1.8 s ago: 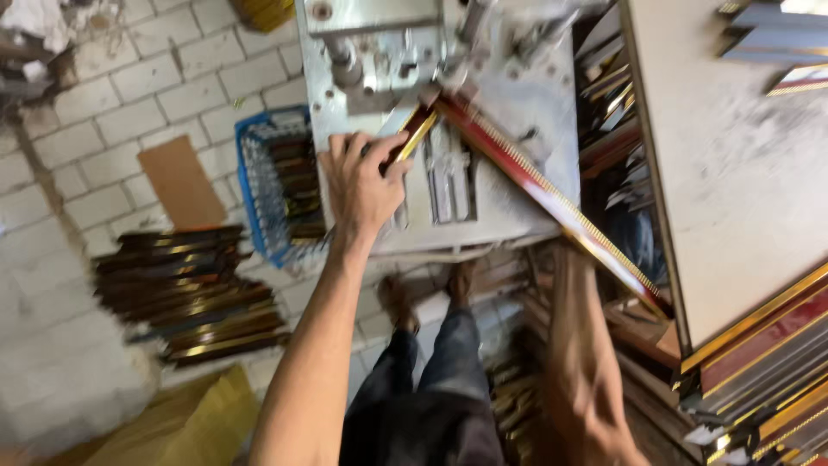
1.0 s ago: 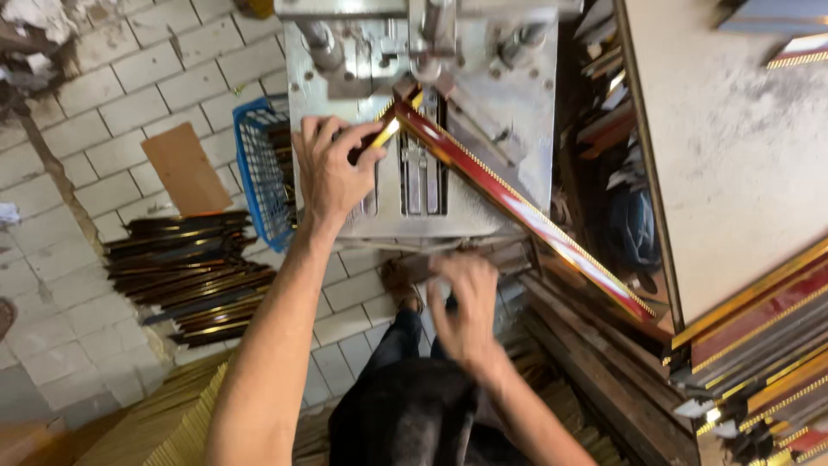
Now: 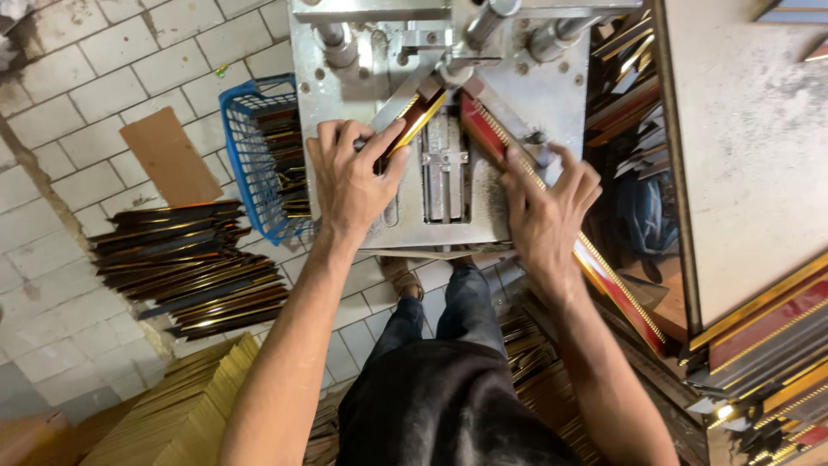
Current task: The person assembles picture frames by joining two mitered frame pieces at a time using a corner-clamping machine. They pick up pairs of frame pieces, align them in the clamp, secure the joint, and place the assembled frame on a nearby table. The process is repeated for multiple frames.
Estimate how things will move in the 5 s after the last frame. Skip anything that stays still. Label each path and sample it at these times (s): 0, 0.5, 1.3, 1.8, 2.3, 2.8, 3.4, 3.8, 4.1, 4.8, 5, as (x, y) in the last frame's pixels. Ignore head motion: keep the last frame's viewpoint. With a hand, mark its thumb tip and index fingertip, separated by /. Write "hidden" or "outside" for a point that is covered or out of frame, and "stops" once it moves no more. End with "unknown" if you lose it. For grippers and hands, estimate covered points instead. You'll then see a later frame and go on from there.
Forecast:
short red and gold frame piece: (411, 120) (406, 118) (413, 108) (383, 217) outside stops
long red and gold frame piece: (563, 223) (566, 213) (581, 217) (531, 301) (789, 221) stops
short red and gold frame piece: (818, 52) (818, 52) (818, 52) (818, 52) (818, 52) outside (468, 192) (398, 163) (372, 135) (391, 156) (402, 155)
long red and gold frame piece: hidden hidden hidden hidden hidden hidden (798, 327) (541, 241) (533, 235) (533, 229) (538, 228)
left hand: (403, 150)/(397, 126) (402, 156)/(397, 128) (406, 147)/(397, 125) (391, 181)/(365, 162) (727, 187)/(749, 170) (781, 73)/(812, 42) (466, 182)/(467, 176) (405, 223)/(403, 184) (408, 191)/(387, 155) (406, 221)/(388, 177) (405, 204)/(391, 173)
right hand: (500, 173)/(505, 150) (489, 148)/(493, 123) (482, 142)/(490, 129) (561, 341)/(565, 304) outside outside (804, 309)/outside (515, 234)/(507, 196) (494, 212)/(498, 187) (494, 208)/(507, 185) (495, 209)/(508, 187)

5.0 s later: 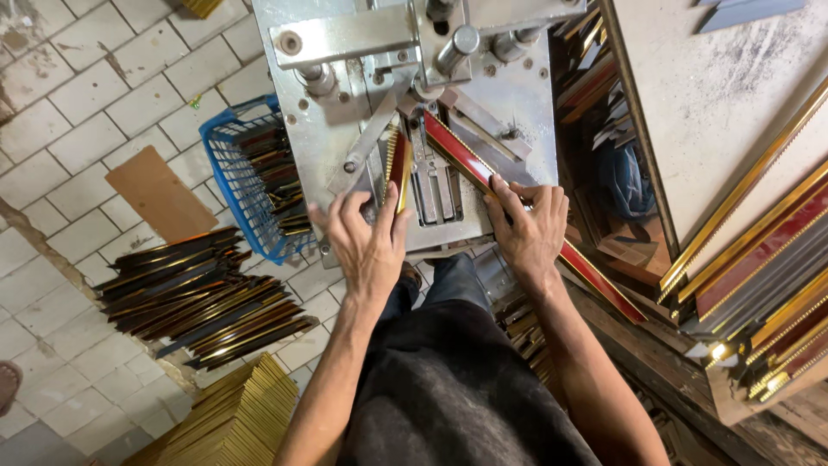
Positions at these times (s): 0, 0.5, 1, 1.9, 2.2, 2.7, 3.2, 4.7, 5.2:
short red and gold frame piece: outside outside outside outside outside outside (453, 133) (451, 128) (458, 125)
long red and gold frame piece: (748, 188) (748, 188) (748, 188) (748, 188) (704, 150) (583, 188) (407, 314) (408, 264) (388, 281)
short red and gold frame piece: (397, 168) (394, 140) (394, 136) (315, 351) (369, 376) (361, 370) (278, 441) (255, 370) (242, 384)
long red and gold frame piece: (530, 214) (537, 191) (537, 191) (431, 263) (459, 256) (500, 290) (292, 247) (318, 242) (323, 220)
left hand: (406, 211)/(390, 186) (392, 173)/(383, 145) (389, 169)/(381, 146) (412, 269)/(412, 252) (443, 255)/(443, 237) (443, 282)/(433, 275) (314, 278)/(277, 261) (386, 168)/(374, 148) (265, 338)/(202, 355)
right hand: (488, 201)/(498, 181) (471, 157)/(473, 133) (470, 154)/(469, 130) (626, 228)/(625, 192) (707, 135)/(740, 123) (543, 227)/(549, 190) (463, 155)/(476, 137) (448, 139)/(466, 131) (472, 157)/(482, 109)

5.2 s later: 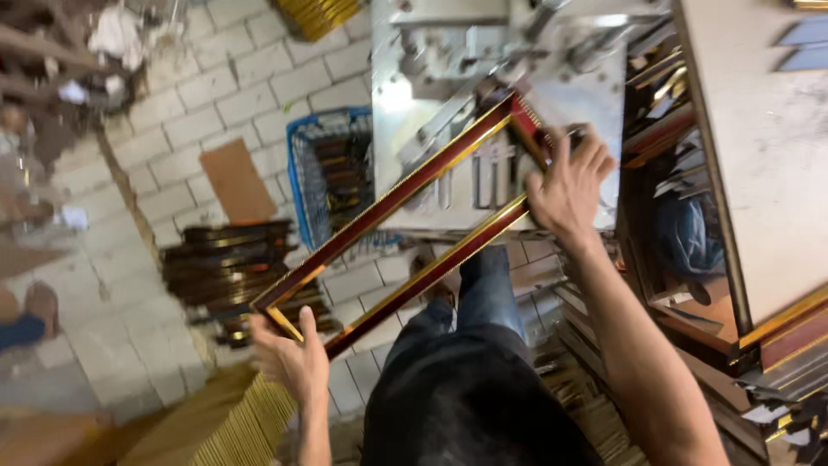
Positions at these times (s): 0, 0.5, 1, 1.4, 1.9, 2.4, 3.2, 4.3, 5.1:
short red and gold frame piece: (530, 129) (520, 134) (392, 251) (289, 345) (306, 315) (312, 306) hidden hidden hidden
long red and gold frame piece: (433, 274) (426, 273) (395, 250) (368, 230) (371, 223) (373, 223) (539, 236) outside hidden
short red and gold frame piece: (285, 326) (277, 325) (407, 237) (518, 162) (517, 135) (515, 135) (675, 256) outside hidden
long red and gold frame piece: (386, 205) (400, 187) (414, 240) (426, 285) (427, 296) (420, 295) (429, 283) outside outside
short red and gold frame piece: (805, 60) (805, 60) (805, 60) (805, 60) (805, 60) (805, 60) (805, 60) (747, 96) (420, 231)
left hand: (308, 305)/(251, 306) (297, 365)/(307, 356) (156, 122)/(199, 121) (496, 139)/(477, 119) (456, 164)/(451, 138) (452, 164)/(445, 146) unknown
right hand: (536, 173)/(553, 129) (536, 158)/(558, 122) (541, 168)/(542, 127) (522, 193)/(540, 156) (520, 150)/(532, 132) (519, 149)/(537, 145) (556, 307)/(552, 284) outside outside

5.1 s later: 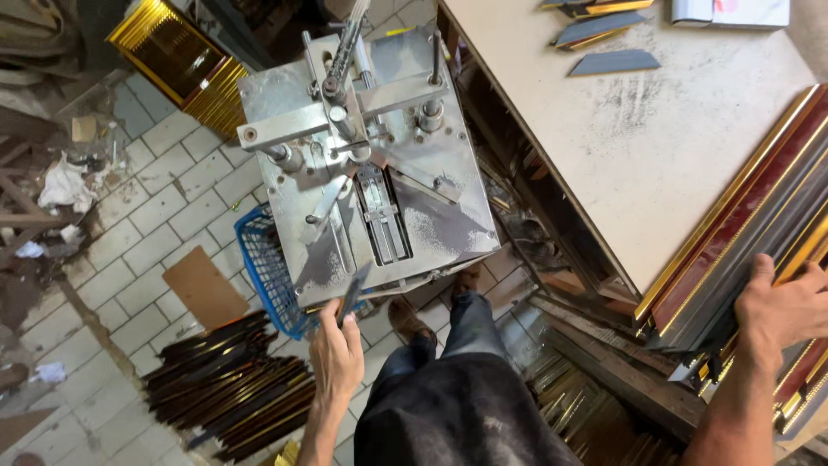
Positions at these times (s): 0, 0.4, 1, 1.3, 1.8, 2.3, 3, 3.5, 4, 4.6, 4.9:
short red and gold frame piece: (351, 295) (341, 262) (356, 201) (357, 202) (358, 203) (360, 205) (437, 134) outside hidden hidden hidden
long red and gold frame piece: (789, 265) (663, 256) (504, 245) (502, 240) (501, 240) (500, 242) (547, 226) (682, 162) stops
short red and gold frame piece: (613, 62) (613, 62) (613, 62) (613, 62) (613, 62) (613, 62) (613, 62) (615, 74) (471, 204) (352, 191) (352, 192)
long red and gold frame piece: hidden hidden hidden hidden hidden hidden hidden outside (811, 400) (494, 261) (492, 233)
left hand: (351, 314)/(339, 298) (336, 284)/(323, 269) (354, 228)/(345, 212) (355, 226)/(345, 207) (358, 225)/(346, 206) (357, 222)/(346, 207) (356, 299)/(338, 293) (584, 107)/(587, 76) (463, 211)/(448, 191) (355, 223)/(341, 208) (358, 220)/(347, 203)
right hand: (768, 262)/(810, 271) (731, 352)/(741, 310) (532, 279)/(521, 254) (525, 277)/(516, 252) (420, 209)/(416, 188) (417, 205)/(411, 186) (596, 328)/(610, 293) (807, 248)/outside outside (465, 256)/(464, 235) (434, 212)/(431, 192)

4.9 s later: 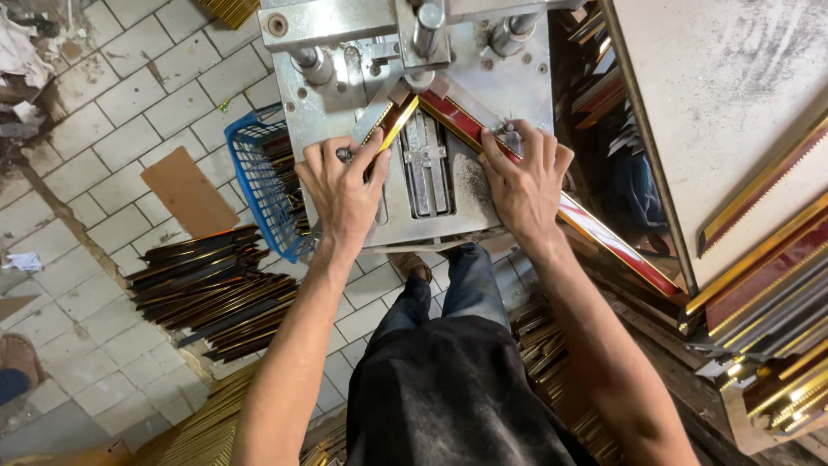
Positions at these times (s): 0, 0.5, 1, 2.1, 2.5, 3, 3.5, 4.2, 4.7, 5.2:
short red and gold frame piece: hidden hidden hidden hidden outside (465, 114) (461, 122) (456, 126) (458, 126) (476, 107)
long red and gold frame piece: (770, 179) (770, 179) (770, 179) (803, 109) (813, 97) (431, 287) (415, 302) (401, 267) (403, 263) (395, 260)
short red and gold frame piece: (392, 123) (393, 128) (396, 123) (387, 258) (383, 328) (275, 442) (239, 387) (242, 370) (242, 372) (245, 354)
long red and gold frame piece: (550, 197) (549, 200) (556, 201) (463, 272) (605, 268) (385, 363) (314, 229) (319, 237) (316, 239) (333, 202)
left hand: (389, 156)/(380, 135) (390, 161)/(380, 138) (391, 152)/(381, 132) (451, 264)/(449, 253) (547, 264)/(545, 235) (359, 357)/(356, 348) (340, 227)/(333, 195) (392, 168)/(380, 147) (396, 161)/(382, 145) (321, 261)/(275, 248)
right hand: (482, 160)/(485, 134) (471, 147)/(469, 122) (468, 142)/(468, 114) (723, 162)/(766, 150) (608, 230)/(580, 225) (470, 158)/(506, 121) (478, 149)/(485, 131) (457, 142)/(469, 125) (455, 139)/(477, 131) (473, 146)/(481, 102)

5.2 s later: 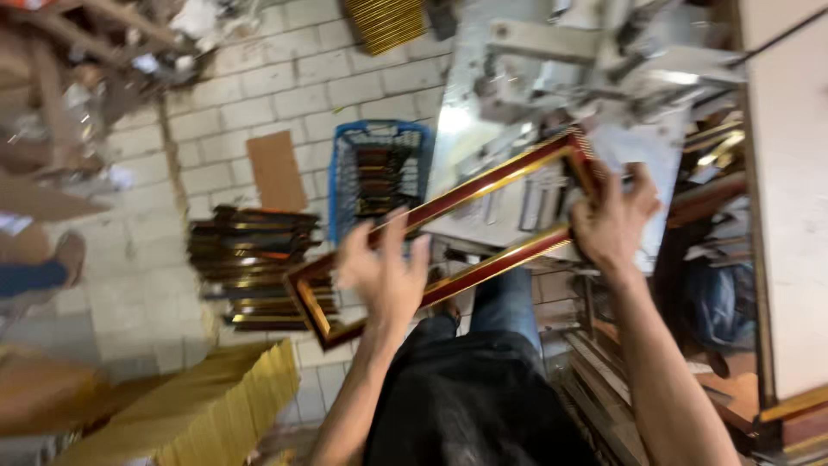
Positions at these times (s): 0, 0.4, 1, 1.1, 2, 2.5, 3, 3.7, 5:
short red and gold frame piece: (589, 168) (581, 171) (185, 329) (253, 303) (324, 315) (323, 317) (323, 319) outside hidden
long red and gold frame piece: (472, 274) (458, 275) (321, 248) (378, 233) (418, 226) (415, 226) (418, 220) outside outside
short red and gold frame piece: (308, 311) (298, 300) (525, 228) (567, 229) (572, 169) (575, 163) (577, 163) outside outside
long red and gold frame piece: (433, 207) (435, 199) (368, 321) (412, 306) (474, 283) (476, 277) (475, 274) outside outside
left hand: (417, 247)/(387, 221) (306, 333)/(316, 326) (526, 180)/(506, 193) (568, 174)/(543, 185) (508, 189)/(504, 164) (512, 178)/(501, 161) (506, 179)/(496, 147) (546, 205)/(537, 187) (531, 218)/(532, 211)
right hand: (578, 199)/(601, 163) (585, 186)/(609, 157) (586, 216)/(599, 170) (575, 226)/(602, 171) (570, 190)/(585, 170) (571, 182)/(594, 185) (573, 175)/(601, 162) outside outside

